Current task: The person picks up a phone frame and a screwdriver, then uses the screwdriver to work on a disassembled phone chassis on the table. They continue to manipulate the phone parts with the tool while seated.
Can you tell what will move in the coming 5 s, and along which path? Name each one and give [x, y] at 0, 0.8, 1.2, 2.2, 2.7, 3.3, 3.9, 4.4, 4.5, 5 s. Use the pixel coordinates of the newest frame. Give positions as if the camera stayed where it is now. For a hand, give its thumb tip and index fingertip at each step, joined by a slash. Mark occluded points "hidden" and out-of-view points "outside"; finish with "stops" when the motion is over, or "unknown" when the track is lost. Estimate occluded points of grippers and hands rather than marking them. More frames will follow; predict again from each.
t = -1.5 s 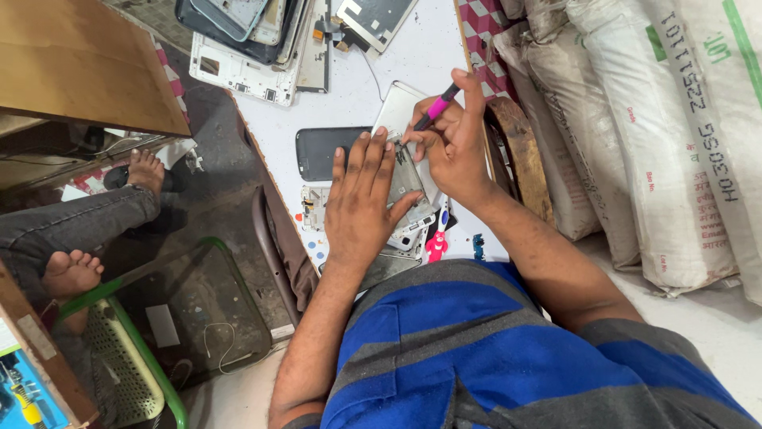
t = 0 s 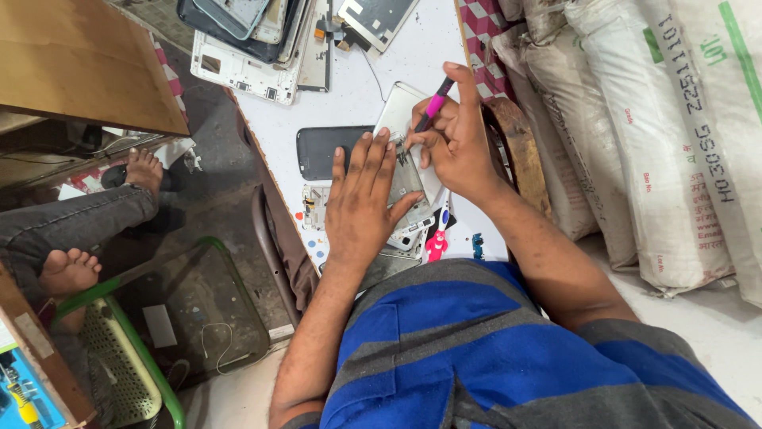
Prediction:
pink and black screwdriver: [435, 107] [430, 117] [428, 120] [432, 117] [441, 110] [439, 115] [426, 130] [426, 134] [429, 118] [433, 121]
right hand: [417, 132]/[449, 67] [414, 141]/[440, 81] [414, 142]/[436, 78] [416, 140]/[446, 80] [423, 134]/[458, 79] [420, 138]/[453, 80] [420, 143]/[434, 96] [420, 144]/[429, 100] [418, 135]/[438, 87] [422, 139]/[446, 94]

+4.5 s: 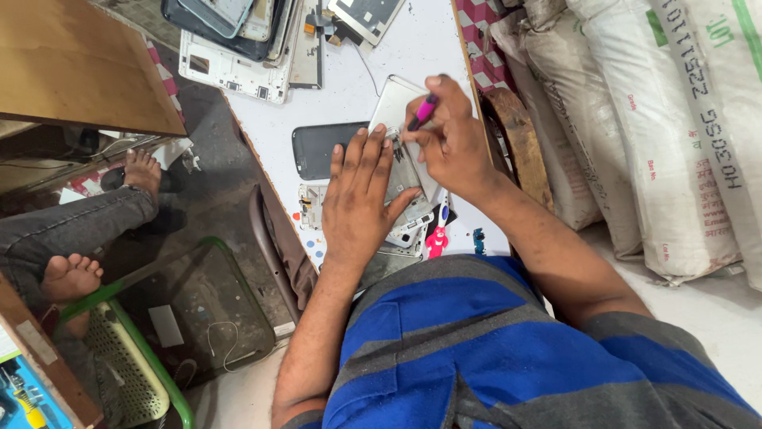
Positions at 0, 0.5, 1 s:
pink and black screwdriver: [425, 111] [428, 113] [435, 123]
right hand: [414, 129]/[433, 78] [419, 132]/[442, 85] [416, 138]/[447, 94]

